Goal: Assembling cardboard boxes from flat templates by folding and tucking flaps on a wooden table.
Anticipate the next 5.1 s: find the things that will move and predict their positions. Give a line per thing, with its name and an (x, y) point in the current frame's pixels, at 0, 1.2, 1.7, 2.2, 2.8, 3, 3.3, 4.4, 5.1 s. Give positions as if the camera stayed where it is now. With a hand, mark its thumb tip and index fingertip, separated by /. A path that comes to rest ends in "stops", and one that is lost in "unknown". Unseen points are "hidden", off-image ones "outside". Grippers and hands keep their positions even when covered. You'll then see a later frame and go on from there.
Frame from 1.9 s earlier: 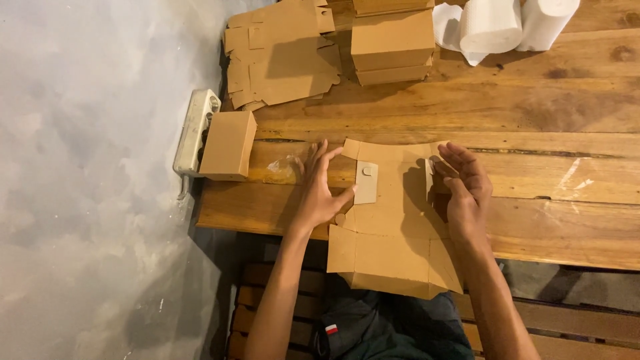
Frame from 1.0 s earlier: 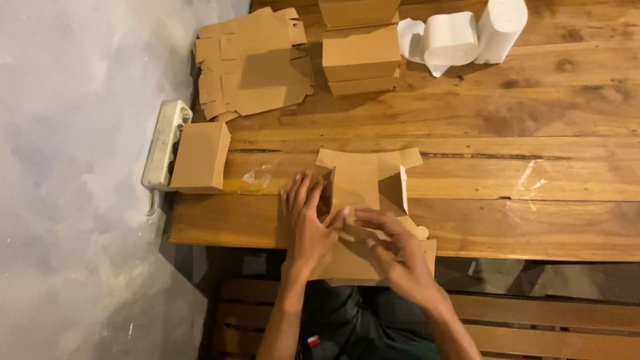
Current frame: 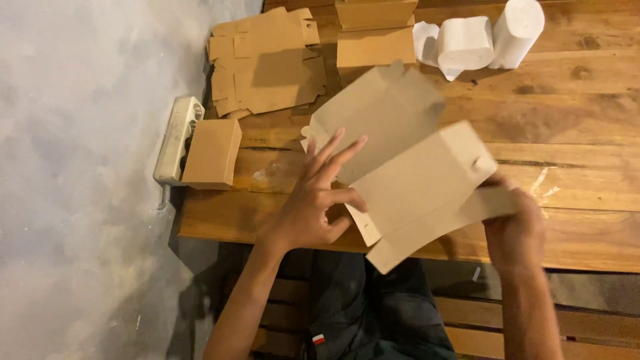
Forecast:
die-cut cardboard box template: (398, 165) (395, 188) (389, 194) (387, 194) (379, 199) stops
left hand: (350, 211)/(362, 215) (408, 217)/(400, 156) (405, 222)/(402, 163) (414, 224)/(407, 175) (413, 230)/(397, 194) stops
right hand: (505, 195)/(479, 176) (438, 157)/(420, 159) (438, 160)/(418, 163) (420, 171)/(415, 158) (409, 207)/(426, 127) (405, 198)/(432, 124) (401, 184)/(434, 125) (403, 194)/(432, 126) (403, 198)/(432, 125)

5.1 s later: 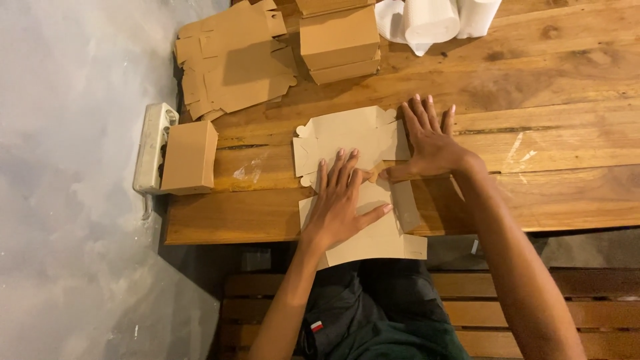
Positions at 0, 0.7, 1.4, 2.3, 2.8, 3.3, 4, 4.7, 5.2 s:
left hand: (389, 211)/(369, 180) (392, 210)/(372, 178) (385, 205)/(371, 178) (317, 198)/(299, 177) (330, 187)/(307, 162) (327, 178)/(316, 160) (329, 174)/(325, 156) stops
right hand: (380, 181)/(402, 105) (383, 188)/(403, 105) (383, 184)/(399, 107) (368, 166)/(359, 142) (374, 163)/(362, 147) (381, 163)/(364, 146) (355, 185)/(341, 181) (352, 185)/(341, 181) (365, 171)/(346, 165)

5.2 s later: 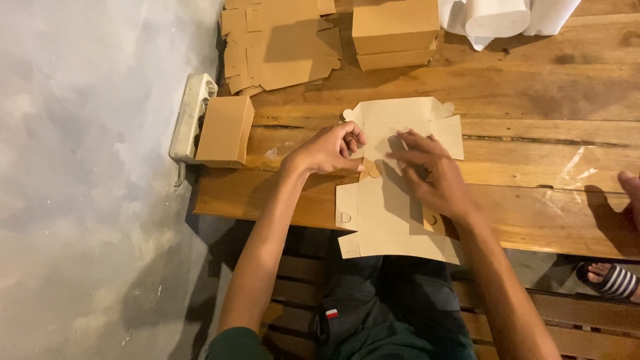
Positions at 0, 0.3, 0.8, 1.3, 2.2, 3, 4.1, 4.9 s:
left hand: (363, 170)/(360, 145) (361, 176)/(360, 147) (360, 161)/(362, 145) (356, 178)/(367, 160) (363, 168)/(342, 139) (445, 223)/(430, 162) (436, 219)/(429, 174) (438, 219)/(430, 185)
right hand: (403, 168)/(384, 158) (458, 141)/(443, 126) (445, 152)/(432, 140) (447, 175)/(429, 153) (445, 175)/(463, 186) (444, 183)/(450, 175) (429, 183)/(458, 131) (431, 180)/(461, 133)

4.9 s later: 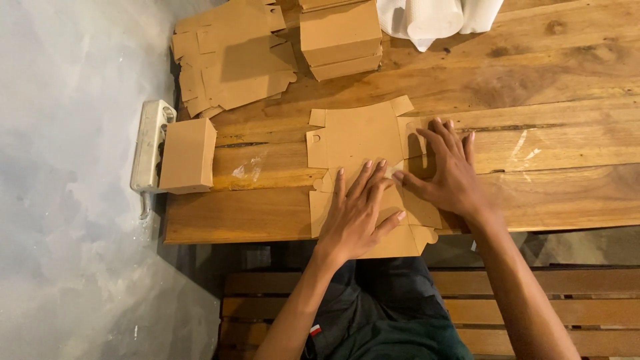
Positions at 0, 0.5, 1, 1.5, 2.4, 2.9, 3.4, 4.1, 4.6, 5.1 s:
left hand: (404, 215)/(393, 184) (405, 216)/(390, 183) (404, 216)/(391, 183) (403, 217)/(391, 183) (404, 216)/(389, 184) (406, 215)/(390, 184) (404, 216)/(390, 184) (327, 199)/(314, 180) (325, 176)/(322, 168) (330, 180)/(326, 156)
right hand: (394, 179)/(416, 131) (392, 174)/(420, 126) (393, 161)/(420, 120) (394, 186)/(422, 140) (395, 178)/(423, 133) (398, 177)/(426, 131) (401, 170)/(424, 127) (397, 175)/(374, 147) (373, 178)/(350, 161) (353, 186)/(342, 180)

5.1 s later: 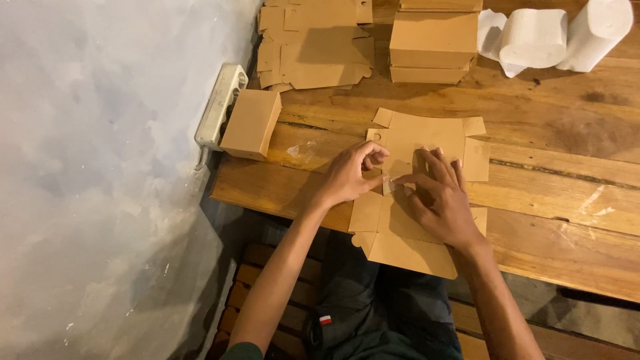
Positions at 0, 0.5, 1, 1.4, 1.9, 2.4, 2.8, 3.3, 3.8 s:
left hand: (382, 180)/(384, 157) (385, 183)/(384, 152) (385, 183)/(385, 150) (382, 197)/(385, 155) (381, 179)/(383, 148) (382, 188)/(384, 149) (383, 188)/(384, 148) (380, 175)/(383, 145) (381, 188)/(385, 148)

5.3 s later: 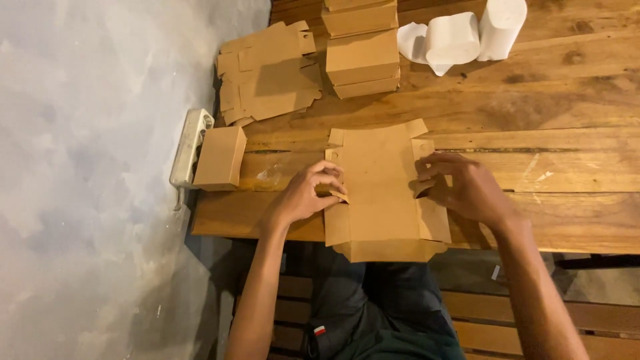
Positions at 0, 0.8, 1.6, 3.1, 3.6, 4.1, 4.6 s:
left hand: (337, 204)/(342, 197) (333, 198)/(312, 162) (392, 202)/(382, 162) (394, 212)/(384, 166) stops
right hand: (429, 191)/(421, 177) (421, 195)/(426, 187) (403, 173)/(409, 154) (398, 167)/(425, 126) (398, 176)/(422, 140) (402, 147)/(426, 120) (393, 167)/(420, 134)

